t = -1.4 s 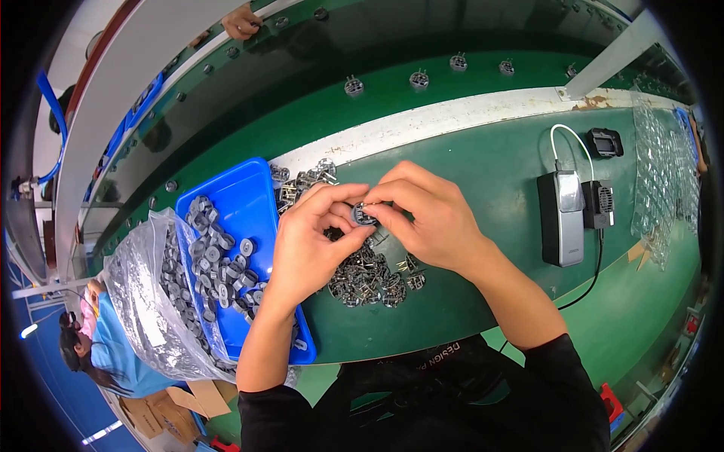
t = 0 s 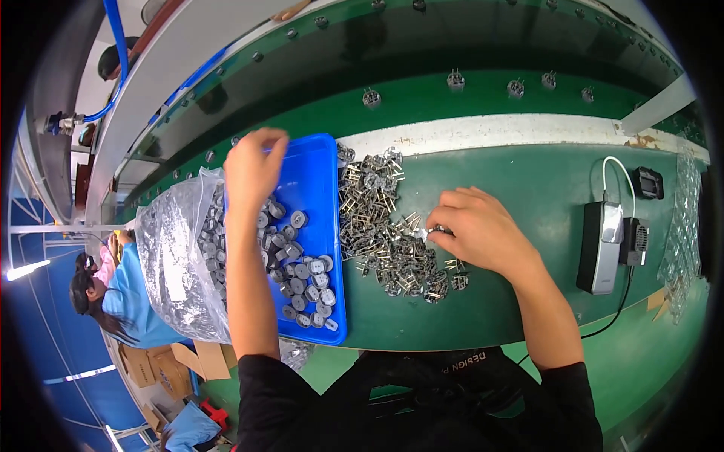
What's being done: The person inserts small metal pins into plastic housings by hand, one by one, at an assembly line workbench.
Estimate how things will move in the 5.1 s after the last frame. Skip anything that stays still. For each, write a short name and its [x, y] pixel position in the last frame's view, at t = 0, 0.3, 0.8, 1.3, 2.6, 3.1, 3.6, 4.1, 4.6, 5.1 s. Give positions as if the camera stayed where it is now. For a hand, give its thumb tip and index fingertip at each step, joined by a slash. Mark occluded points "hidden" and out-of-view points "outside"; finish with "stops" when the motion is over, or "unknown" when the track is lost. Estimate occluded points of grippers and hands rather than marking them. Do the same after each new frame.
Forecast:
grey round plastic housing: hidden hidden [360, 214] [415, 223] [367, 88] [401, 85] stops
grey round plastic housing: hidden hidden [341, 241] [392, 244] hidden [367, 180] [403, 217] [413, 223] [358, 97] [367, 89]
two-prong metal pin insert: [428, 234] [426, 227] [417, 219] [428, 219] [368, 86] [401, 82] stops
two-prong metal pin insert: hidden hidden hidden hidden [420, 231] [418, 215] [419, 220] [415, 220] [359, 95] [368, 85]
left hand: [285, 141]/[282, 136] [297, 232]/[291, 214] [338, 210]/[357, 204] [403, 216]/[414, 236] [359, 86]/[352, 88] [363, 186]/[367, 161] [385, 223]/[393, 198] [403, 234]/[406, 207] [353, 96]/[349, 89] [297, 96]/[287, 90]
right hand: [434, 239]/[438, 232] [435, 229]/[441, 224] [424, 232]/[428, 226] [425, 235]/[427, 230] [430, 234]/[426, 227] [423, 227]/[419, 217] [421, 224]/[424, 210] [426, 222]/[428, 215] [450, 260]/[449, 241] [458, 240]/[446, 239]

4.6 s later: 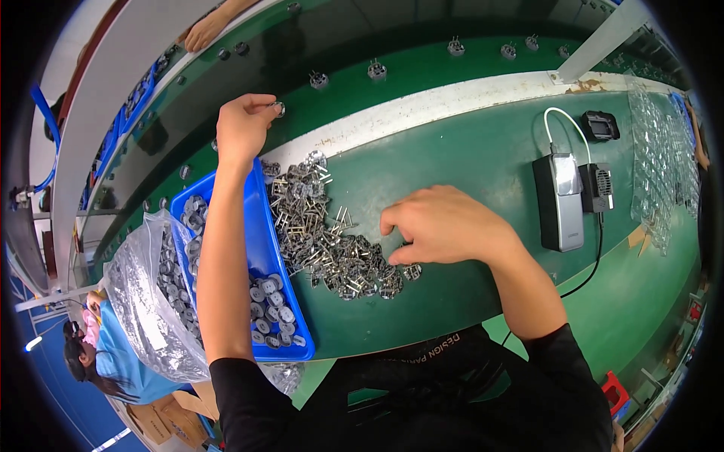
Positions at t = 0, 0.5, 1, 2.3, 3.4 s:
grey round plastic housing: hidden hidden [238, 134] [322, 200] [352, 216]
two-prong metal pin insert: hidden [389, 233] [396, 235] [365, 211] [355, 216]
left hand: [273, 110]/[270, 104] [223, 122]/[214, 118] [231, 129]/[235, 120] [322, 213]/[317, 174] [352, 232]/[354, 195]
right hand: [398, 251]/[393, 233] [403, 229]/[392, 231] [403, 240]/[398, 237] [377, 215]/[369, 203] [365, 213]/[355, 202]

